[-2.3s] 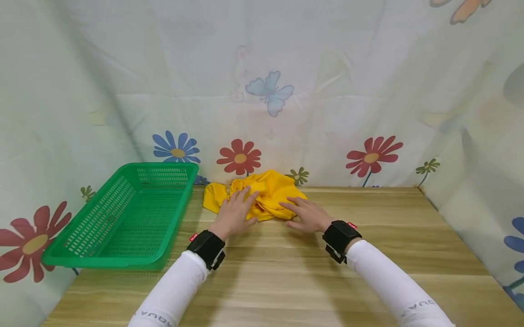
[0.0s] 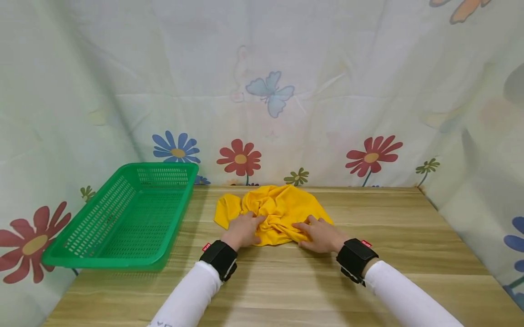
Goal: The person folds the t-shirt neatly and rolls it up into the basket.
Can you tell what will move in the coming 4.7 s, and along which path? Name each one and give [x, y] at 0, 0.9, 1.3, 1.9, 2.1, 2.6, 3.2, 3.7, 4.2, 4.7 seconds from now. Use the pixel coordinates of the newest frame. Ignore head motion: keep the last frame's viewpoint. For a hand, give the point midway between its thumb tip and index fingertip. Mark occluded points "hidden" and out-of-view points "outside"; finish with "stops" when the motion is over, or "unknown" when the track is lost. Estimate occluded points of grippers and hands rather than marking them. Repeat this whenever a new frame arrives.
yellow t-shirt: [275, 213] [289, 225] [293, 227] [291, 228] [291, 227] [291, 228] [292, 229] [290, 221] [285, 221] [284, 209]
left hand: [269, 227] [281, 239] [284, 238] [264, 227] [259, 226] [256, 231] [252, 231] [247, 221] [234, 204] [227, 190]
right hand: [298, 233] [313, 246] [316, 249] [322, 240] [325, 239] [326, 241] [329, 241] [336, 225] [364, 195] [378, 176]

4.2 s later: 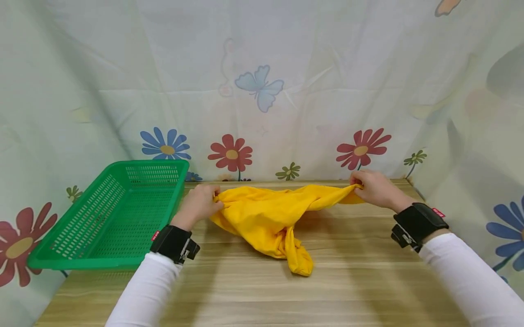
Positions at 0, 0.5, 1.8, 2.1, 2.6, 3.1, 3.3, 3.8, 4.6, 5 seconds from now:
yellow t-shirt: [277, 216] [276, 204] [273, 211] [271, 211] [272, 210] [274, 212] [275, 213] [274, 205] [291, 195] [305, 194]
left hand: [226, 200] [219, 187] [231, 209] [232, 213] [232, 214] [233, 217] [234, 217] [226, 204] [235, 195] [257, 204]
right hand: [353, 189] [367, 169] [313, 200] [291, 220] [284, 243] [282, 249] [283, 249] [294, 214] [319, 186] [339, 184]

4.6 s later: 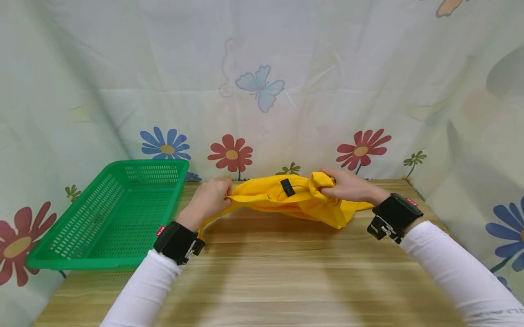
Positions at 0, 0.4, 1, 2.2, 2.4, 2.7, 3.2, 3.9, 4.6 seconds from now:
yellow t-shirt: [291, 196] [305, 195] [304, 217] [301, 220] [299, 220] [295, 222] [282, 228] [272, 235] [264, 236]
left hand: [235, 196] [257, 205] [274, 218] [267, 234] [268, 238] [267, 235] [264, 229] [263, 234] [255, 229]
right hand: [319, 187] [339, 186] [361, 195] [324, 207] [319, 214] [316, 216] [303, 219] [291, 222] [283, 220]

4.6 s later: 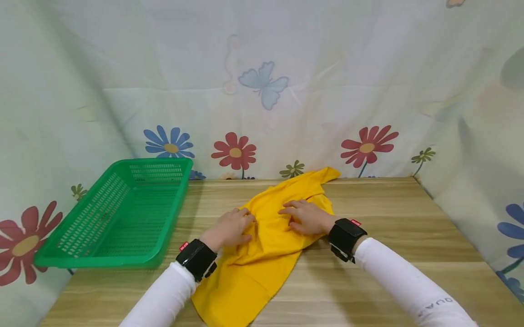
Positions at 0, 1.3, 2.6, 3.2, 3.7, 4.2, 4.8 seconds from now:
yellow t-shirt: [268, 235] [275, 233] [282, 234] [281, 235] [281, 236] [283, 232] [291, 224]
left hand: [259, 228] [256, 222] [253, 208] [266, 216] [262, 217] [251, 212] [241, 209]
right hand: [287, 219] [302, 223] [306, 214] [293, 230] [296, 231] [309, 224] [328, 219]

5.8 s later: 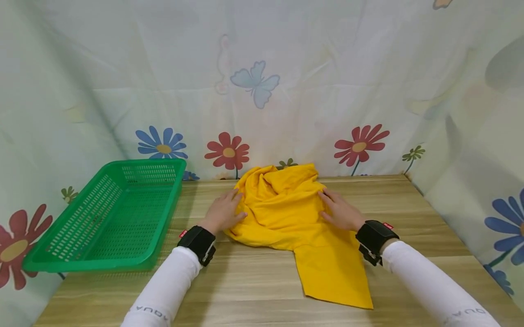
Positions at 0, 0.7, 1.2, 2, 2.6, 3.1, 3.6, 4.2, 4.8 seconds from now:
left hand: [250, 203] [250, 209] [234, 211] [233, 211] [257, 199] [259, 201] [243, 204] [228, 211] [225, 209]
right hand: [322, 203] [322, 210] [338, 212] [341, 207] [333, 194] [324, 203] [325, 204] [328, 204] [324, 199]

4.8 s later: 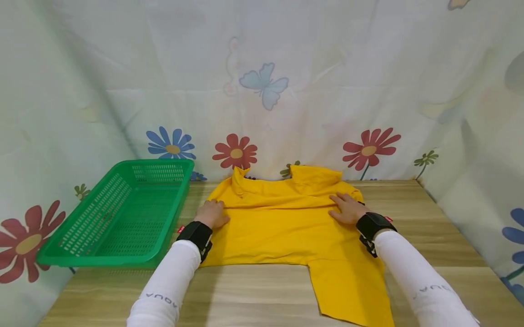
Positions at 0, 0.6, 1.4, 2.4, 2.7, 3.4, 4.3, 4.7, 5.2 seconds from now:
yellow t-shirt: [295, 227] [294, 225] [296, 225] [296, 226] [296, 226] [297, 228] [294, 211] [292, 211] [290, 209]
left hand: [231, 210] [238, 210] [237, 235] [218, 248] [215, 249] [212, 251] [217, 219] [223, 208] [222, 203]
right hand: [332, 202] [331, 202] [345, 253] [363, 301] [363, 297] [367, 287] [373, 229] [362, 207] [346, 183]

